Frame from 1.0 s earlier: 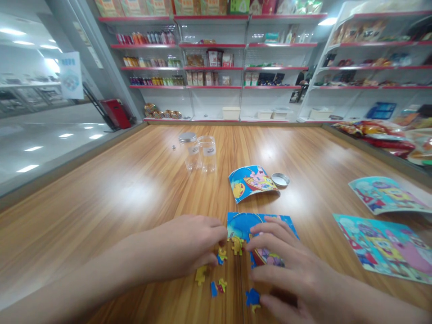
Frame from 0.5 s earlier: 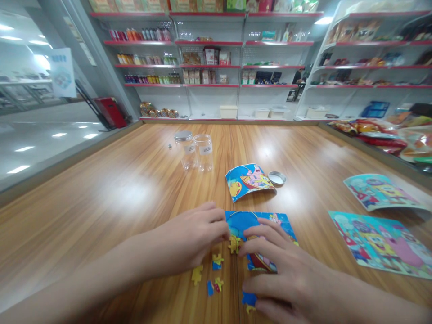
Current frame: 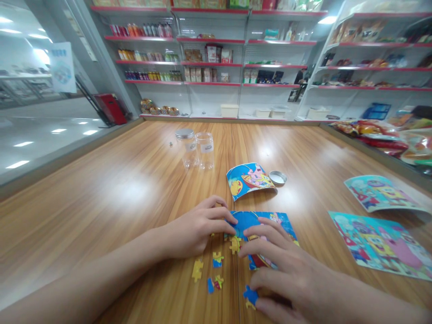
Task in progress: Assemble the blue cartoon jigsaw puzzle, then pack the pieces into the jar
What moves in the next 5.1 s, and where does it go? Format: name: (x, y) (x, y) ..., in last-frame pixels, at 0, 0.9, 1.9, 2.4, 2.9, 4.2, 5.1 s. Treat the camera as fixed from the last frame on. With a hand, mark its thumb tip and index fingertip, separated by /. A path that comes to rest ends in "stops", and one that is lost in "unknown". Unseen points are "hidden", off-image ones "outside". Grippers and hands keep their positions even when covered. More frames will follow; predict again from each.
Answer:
blue, red and yellow puzzle piece: (215, 283) (215, 283) (215, 283) (215, 283) (215, 283) (218, 268) (220, 262)
left hand: (214, 231)/(239, 237) (216, 260)/(228, 253) (218, 266)/(220, 249) (203, 295)/(219, 269) (227, 269)/(224, 248) (219, 277)/(219, 264) (221, 272)/(222, 254)
right hand: (259, 294)/(253, 292) (255, 258)/(241, 224) stops

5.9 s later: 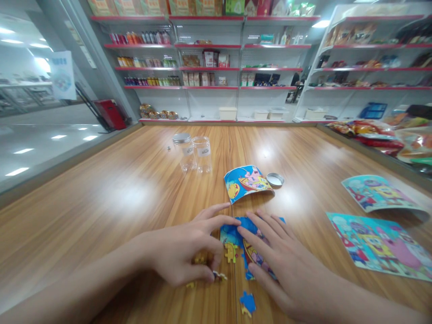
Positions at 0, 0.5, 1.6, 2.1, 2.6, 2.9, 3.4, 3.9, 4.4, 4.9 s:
yellow puzzle piece: (191, 284) (191, 284) (191, 284) (191, 284) (191, 284) (191, 284) (191, 284) (191, 284) (201, 271) (209, 260)
left hand: (211, 283)/(213, 275) (216, 231)/(222, 232) (196, 188)/(198, 187) (190, 175)/(191, 186) (194, 197)/(193, 200) (212, 230)/(201, 238) (210, 212)/(207, 218) (211, 252)/(197, 245) (186, 290)/(190, 284) (198, 280)/(209, 288)
right hand: (254, 265)/(239, 229) (265, 274)/(254, 281) (258, 258)/(259, 269) (258, 258)/(260, 269) unknown

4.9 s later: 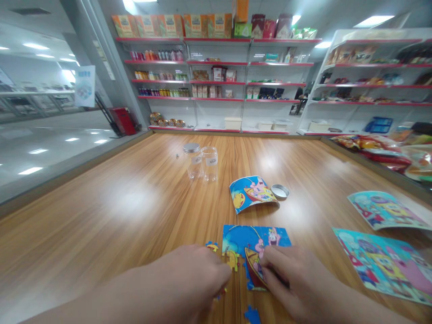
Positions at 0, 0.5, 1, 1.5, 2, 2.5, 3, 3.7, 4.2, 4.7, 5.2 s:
yellow puzzle piece: (213, 269) (222, 261) (225, 267) (227, 262) (229, 258) (237, 262) stops
blue, yellow and orange puzzle piece: (212, 246) (212, 246) (212, 246) (212, 246) (212, 246) (212, 246) (212, 246) (214, 247) (245, 254) (249, 257) (253, 260)
left hand: (204, 289)/(214, 299) (214, 256)/(225, 263) (224, 258)/(224, 256) (224, 271)/(222, 264) (227, 266)/(225, 255) (222, 223)/(212, 226) (218, 243)/(212, 234) (217, 247)/(214, 247) (244, 257)/(247, 252) (227, 258)/(247, 252) (231, 269)/(255, 252)
right hand: (265, 269)/(268, 279) (263, 269)/(268, 277) (262, 270)/(268, 279) (263, 269)/(267, 277) (262, 267)/(266, 276) (262, 265)/(268, 275) (262, 265)/(267, 275) (262, 265)/(268, 275) (260, 270)/(250, 272) (262, 253)/(262, 262) (262, 259)/(255, 262)

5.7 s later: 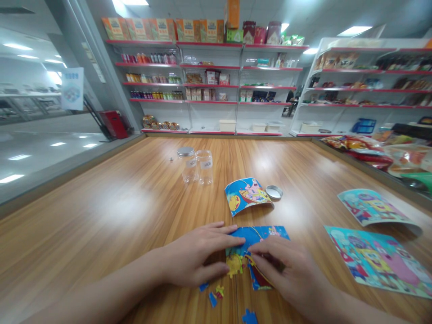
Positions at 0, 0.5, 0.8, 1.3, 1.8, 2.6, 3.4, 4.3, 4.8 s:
yellow and blue puzzle piece: (203, 286) (203, 286) (203, 286) (203, 286) (203, 286) (203, 286) (203, 283) (214, 275) (226, 271)
left hand: (226, 274)/(248, 243) (227, 261)/(245, 252) (229, 262)/(245, 251) (229, 263)/(245, 252) (229, 264)/(245, 251) (230, 262)/(247, 258) (201, 289)/(215, 273) (214, 285)/(213, 270) (222, 275)/(223, 272)
right hand: (257, 256)/(251, 258) (257, 252)/(248, 255) (255, 253)/(249, 256) (258, 263)/(248, 261) (257, 263)/(247, 265) (261, 264)/(252, 272) (263, 267)/(251, 264) (261, 263)/(248, 260) (261, 263)/(248, 260)

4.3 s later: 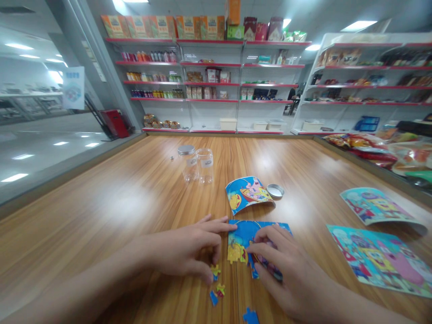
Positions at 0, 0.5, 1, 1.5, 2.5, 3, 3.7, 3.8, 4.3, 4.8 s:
yellow and blue puzzle piece: (215, 274) (226, 270) (232, 270) stops
blue puzzle piece with yellow tab: (250, 316) (250, 316) (250, 316) (250, 316) (250, 316) (252, 316) (256, 315) (258, 314) (261, 318) (254, 266)
left hand: (215, 283)/(214, 269) (223, 273)/(223, 271) (229, 277)/(229, 271) (231, 277)/(229, 267) (223, 313)/(231, 288) (229, 273)/(247, 257) (229, 270)/(245, 257) stops
right hand: (263, 262)/(249, 259) (262, 262)/(249, 258) (262, 262)/(249, 258) (263, 262)/(250, 258) (264, 261)/(253, 261) (252, 322)/(252, 310) outside/(251, 309) (258, 316)/(254, 308) (253, 323)/(256, 317) (260, 255)/(259, 262)

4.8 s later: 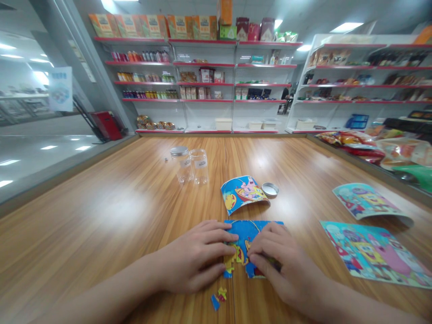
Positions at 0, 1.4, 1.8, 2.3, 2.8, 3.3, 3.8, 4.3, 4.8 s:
blue, red and yellow puzzle piece: (219, 298) (219, 298) (219, 298) (219, 298) (220, 302) (227, 296) (234, 272) (236, 269) (236, 267)
left hand: (224, 269)/(240, 256) (224, 268)/(240, 257) (224, 268)/(241, 257) (221, 283)/(243, 277) (222, 295)/(242, 268) (224, 315)/(228, 299) (237, 282)/(235, 265) (234, 276)/(238, 267) (231, 274)/(241, 262)
right hand: (255, 255)/(254, 262) (256, 268)/(248, 268) (263, 268)/(252, 275) (263, 268)/(252, 272) (262, 271)/(245, 272) (260, 269)/(245, 269) (258, 267)/(245, 270) (258, 266)/(245, 269) (262, 273)/(243, 271)

